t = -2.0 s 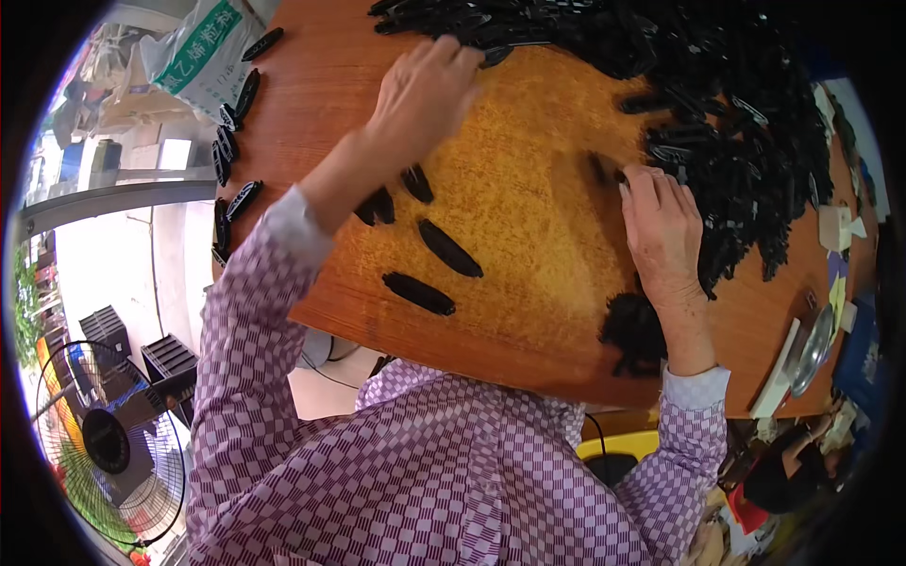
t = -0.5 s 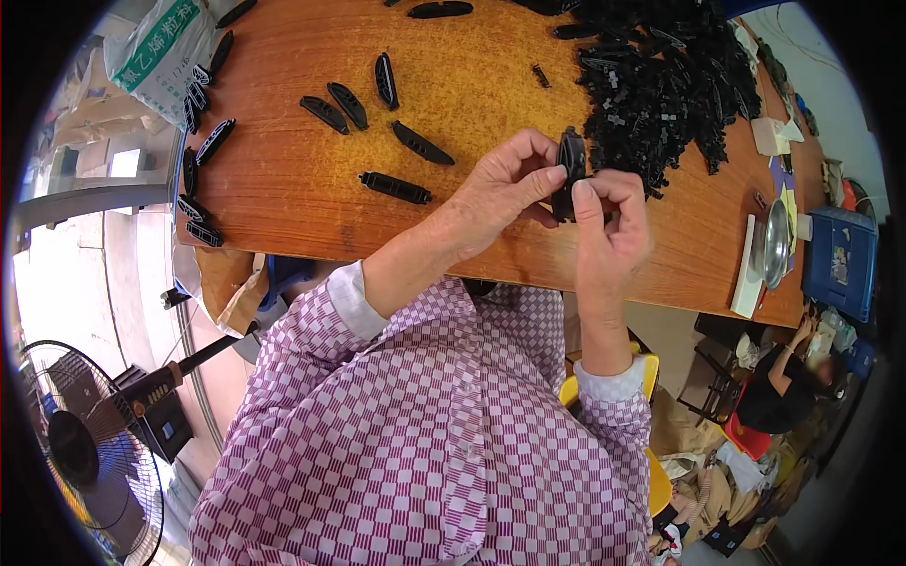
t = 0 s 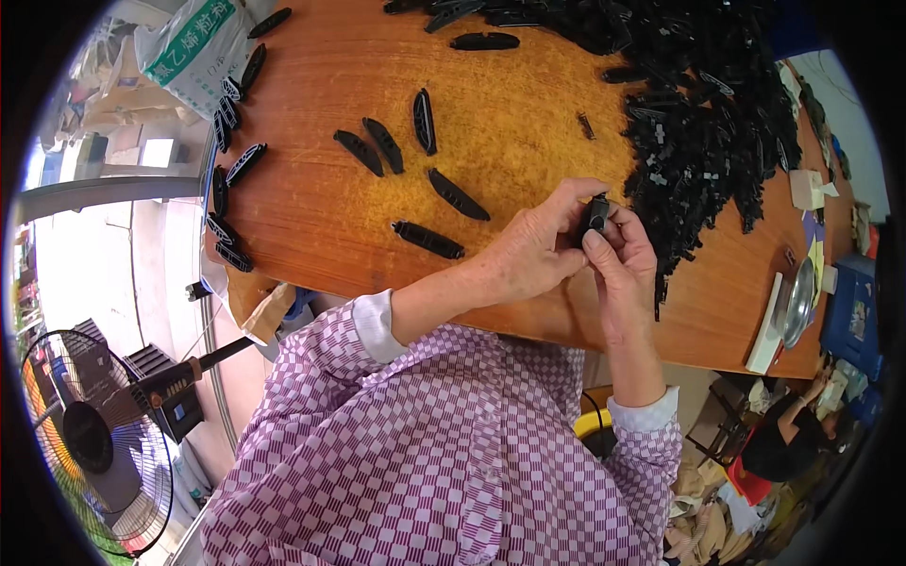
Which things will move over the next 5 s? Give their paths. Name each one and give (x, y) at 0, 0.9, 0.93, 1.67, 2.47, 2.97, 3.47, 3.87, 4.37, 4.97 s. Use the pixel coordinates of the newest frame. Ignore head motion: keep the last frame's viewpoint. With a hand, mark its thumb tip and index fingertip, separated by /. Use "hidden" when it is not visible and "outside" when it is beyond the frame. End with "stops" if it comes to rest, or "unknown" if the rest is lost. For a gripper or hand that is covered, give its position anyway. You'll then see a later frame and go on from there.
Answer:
black oblong plastic shell: (593, 218) (470, 165) stops
black oblong plastic shell: (484, 41) (486, 31) (489, 35) (600, 269) (582, 319) (581, 221) (548, 194) (522, 175) stops
black oblong plastic shell: (624, 74) (624, 74) (624, 74) (624, 74) (624, 74) (624, 74) (624, 74) (626, 104) (625, 154) (607, 227)
small black plastic clip: (585, 126) (611, 158) (618, 168) (631, 282) hidden hidden hidden hidden hidden hidden
small black plastic clip: hidden hidden hidden hidden hidden hidden (659, 131) (651, 147) (637, 172) hidden
left hand: (586, 253)/(601, 189) (472, 57)/(470, 45) (474, 62)/(469, 51) (587, 241)/(606, 234) (589, 303)/(604, 303) (570, 255)/(594, 189) (543, 226)/(549, 217) (624, 82)/(631, 67) (615, 154)/(625, 138) (595, 218)/(613, 203)
right hand: (588, 231)/(595, 202) (625, 172)/(626, 161) (632, 182)/(633, 172) (633, 286)/(645, 288) (616, 298)/(613, 299) (577, 225)/(584, 190) (663, 146)/(670, 134) (665, 139)/(671, 134) (651, 177)/(648, 171) (627, 251)/(631, 245)

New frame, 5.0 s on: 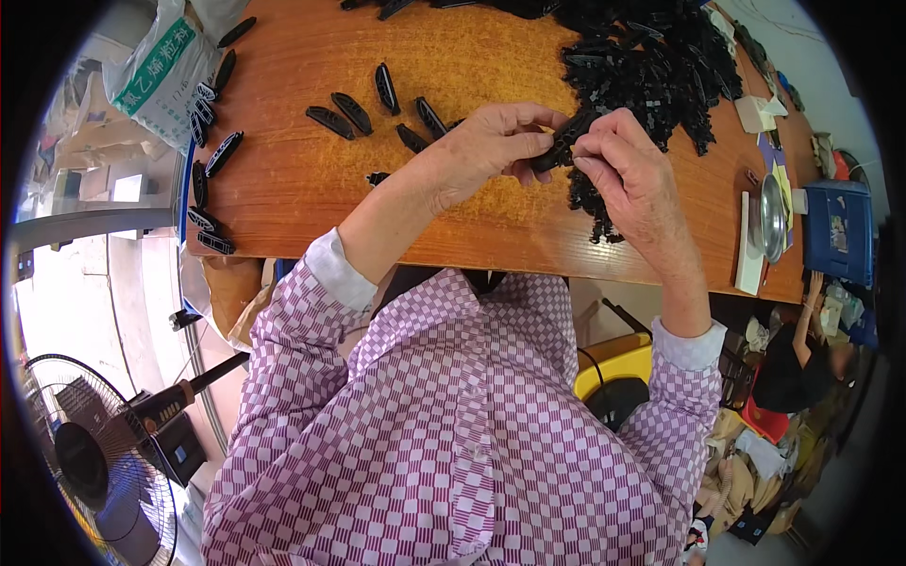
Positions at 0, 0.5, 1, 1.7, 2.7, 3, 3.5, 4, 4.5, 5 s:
black oblong plastic shell: (563, 141) (565, 148) (573, 133) (567, 125) (570, 120) (541, 125) (492, 135) stops
black oblong plastic shell: hidden hidden hidden hidden hidden hidden hidden (574, 113) (558, 169) (578, 151)
left hand: (551, 137)/(566, 128) (559, 179)/(560, 150) (575, 173)/(576, 105) (573, 166)/(569, 98) (562, 147)/(578, 101) (511, 157)/(502, 152) (598, 52)/(590, 34) (571, 97)/(584, 101) (575, 151)/(585, 150) (573, 179)/(589, 137)
right hand: (586, 158)/(588, 149) (570, 162)/(576, 134) (576, 147)/(574, 125) (581, 144)/(580, 144) (576, 131)/(573, 117) (614, 126)/(612, 110) (622, 107)/(626, 103) (613, 135)/(612, 125) (595, 171)/(594, 162) (582, 161)/(589, 129)

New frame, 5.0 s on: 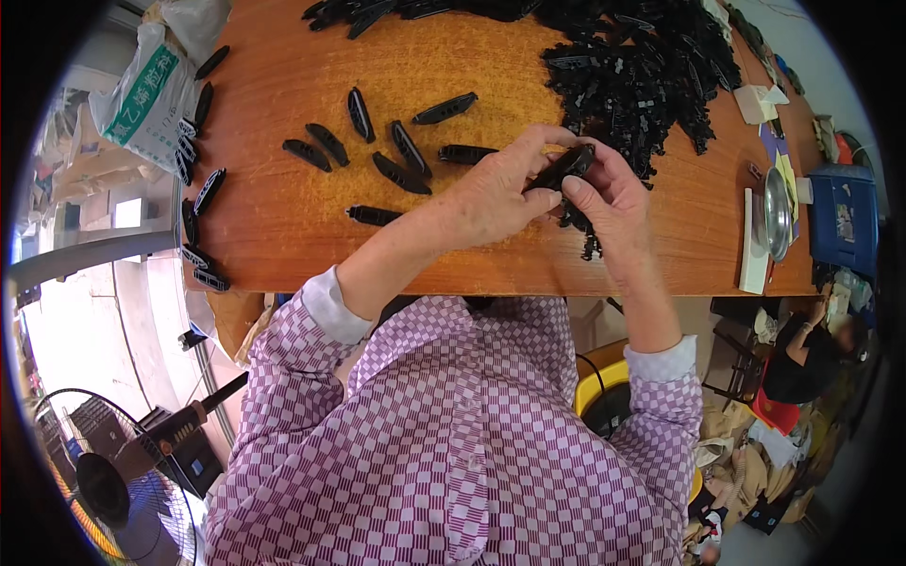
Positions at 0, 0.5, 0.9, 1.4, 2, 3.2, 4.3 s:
black oblong plastic shell: (562, 167) (548, 165) (510, 209) (545, 122) (485, 135) stops
black oblong plastic shell: hidden (573, 61) (573, 61) (573, 61) (573, 61) (539, 126) (605, 166)
left hand: (556, 198)/(573, 150) (541, 177)/(569, 150) (494, 220)/(522, 214) (548, 130)/(567, 105) (550, 82)/(548, 73) (529, 129)/(537, 110) (601, 199)/(618, 142)
right hand: (566, 178)/(574, 140) (589, 149)/(582, 130) (600, 104)/(598, 90) (609, 91)/(618, 80) (630, 96)/(638, 98) (570, 138)/(569, 136) (606, 179)/(609, 156)

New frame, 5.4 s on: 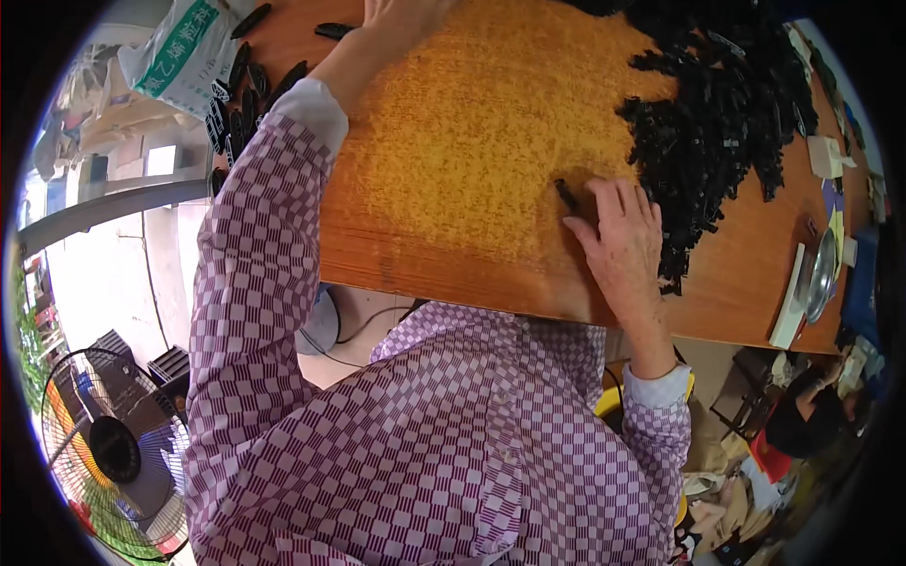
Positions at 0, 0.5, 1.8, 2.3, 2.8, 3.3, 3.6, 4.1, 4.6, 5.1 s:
black oblong plastic shell: hidden (495, 101) (562, 257) (581, 210) (519, 195) (482, 175) stops
black oblong plastic shell: hidden hidden hidden hidden hidden hidden hidden hidden (573, 87) (513, 210)
small black plastic clip: (566, 194) (580, 210) hidden hidden hidden hidden hidden hidden hidden hidden
small black plastic clip: hidden hidden hidden hidden hidden hidden hidden hidden (648, 208) (571, 219)
left hand: outside (484, 99)/(492, 91) (554, 260)/(568, 239) (571, 252)/(588, 175) (526, 206)/(552, 188) (578, 9)/(598, 5) outside (540, 3)/outside (570, 96)/(572, 84) (516, 210)/(537, 168)
right hand: (583, 215)/(597, 204) (585, 204)/(587, 202) (586, 263)/(592, 223) (577, 233)/(581, 198) (644, 218)/(663, 210) (626, 210)/(636, 209) (629, 186)/(632, 186) (673, 197)/(673, 188) (651, 218)/(652, 211) (581, 223)/(577, 215)

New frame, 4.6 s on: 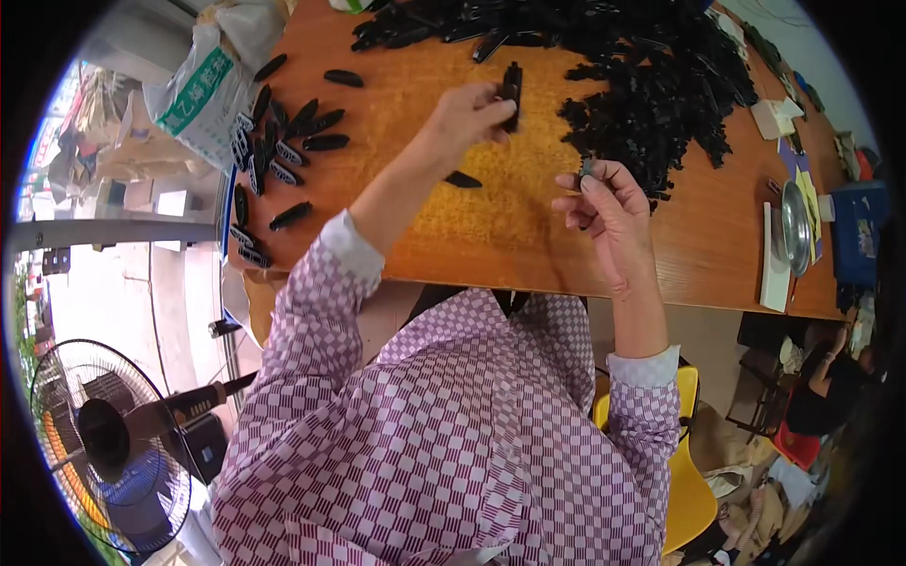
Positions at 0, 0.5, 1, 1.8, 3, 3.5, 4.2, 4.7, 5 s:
black oblong plastic shell: (511, 96) (485, 177) (502, 187) (522, 186) (378, 143) stops
black oblong plastic shell: (490, 45) (490, 45) (490, 45) (490, 45) (491, 86) (522, 167) (531, 182) (565, 166) (479, 117)
small black plastic clip: (585, 170) (522, 191) (509, 192) hidden hidden hidden hidden hidden hidden
small black plastic clip: hidden hidden hidden hidden (588, 148) (541, 179) hidden hidden hidden
left hand: (511, 105)/(514, 99) (475, 187)/(491, 160) (492, 200)/(504, 167) (523, 217)/(516, 150) (497, 104)/(480, 95) (544, 203)/(517, 148) (537, 215)/(536, 150) (553, 185)/(577, 143) (483, 129)/(486, 102)
right hand: (588, 177)/(589, 173) (530, 191)/(527, 187) (515, 196)/(511, 193) (515, 189)/(513, 170) (593, 148)/(592, 148) (551, 182)/(550, 177) (540, 194)/(544, 169) (567, 180)/(567, 166) (583, 160)/(577, 146)

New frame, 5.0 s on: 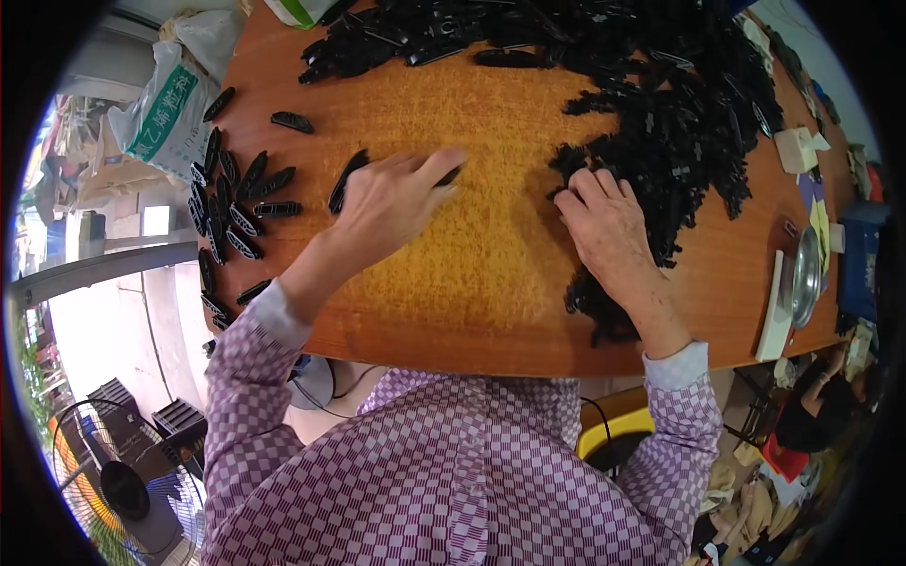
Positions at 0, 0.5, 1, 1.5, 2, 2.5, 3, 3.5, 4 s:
black oblong plastic shell: (447, 175) (375, 165) stops
black oblong plastic shell: (511, 58) (515, 97) (519, 140) (509, 262) (508, 272) (510, 273) (515, 261) (478, 247) (436, 185)
small black plastic clip: hidden hidden (601, 218) (535, 266) (527, 287) hidden hidden hidden hidden
left hand: (454, 186)/(457, 152) (515, 71)/(518, 54) (505, 138)/(503, 111) (500, 273)/(514, 227) (499, 284)/(502, 239) (505, 283)/(510, 241) (515, 289)/(514, 229) (484, 260)/(495, 229) (470, 36)/(470, 19)
right hand: (577, 216)/(572, 200) (604, 185)/(615, 180) (605, 229)/(609, 215) (539, 282)/(542, 273) (536, 292)/(538, 284) (536, 285)/(536, 281) (516, 272)/(522, 243) (539, 251)/(540, 226) (572, 199)/(579, 187)

